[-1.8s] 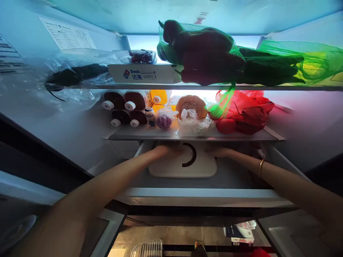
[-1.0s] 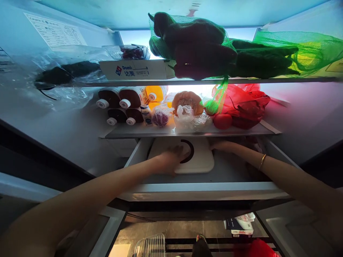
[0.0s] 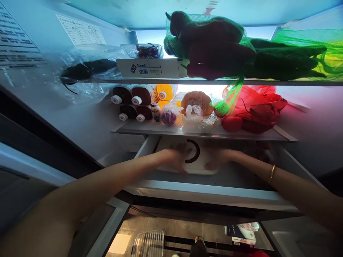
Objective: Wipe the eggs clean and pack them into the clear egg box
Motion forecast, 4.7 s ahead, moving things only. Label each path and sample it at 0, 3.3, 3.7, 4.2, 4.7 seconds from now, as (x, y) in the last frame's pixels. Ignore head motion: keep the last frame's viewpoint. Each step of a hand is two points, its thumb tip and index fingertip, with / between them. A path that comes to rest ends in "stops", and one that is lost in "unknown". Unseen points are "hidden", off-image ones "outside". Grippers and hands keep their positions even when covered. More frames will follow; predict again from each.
left hand: (184, 179)/(192, 149) (207, 161)/(199, 165) (147, 187)/(147, 189) (157, 190)/(159, 185) (158, 188)/(160, 185)
right hand: (208, 170)/(201, 146) (231, 160)/(227, 153) (239, 205)/(231, 192) (237, 201)/(230, 192) (227, 192)/(225, 185)

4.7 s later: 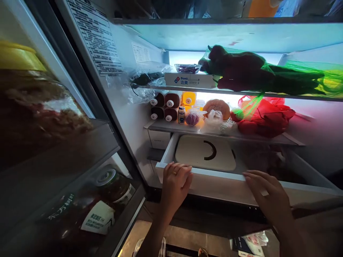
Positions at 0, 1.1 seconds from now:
right hand: (248, 180)/(245, 175) (250, 178)/(246, 168)

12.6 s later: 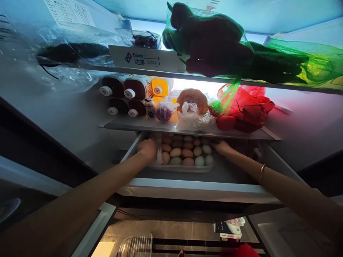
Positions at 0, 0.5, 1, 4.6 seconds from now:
right hand: (209, 143)/(207, 141) (209, 144)/(206, 142) (210, 144)/(208, 143) (215, 147)/(213, 150)

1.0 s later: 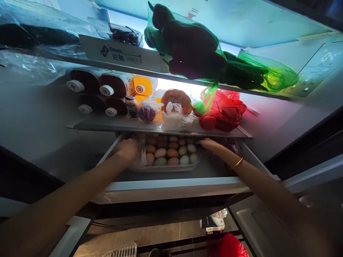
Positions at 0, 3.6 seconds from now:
left hand: (131, 145)/(133, 145) (120, 158)/(125, 157)
right hand: (194, 142)/(193, 143) (199, 145)/(197, 148)

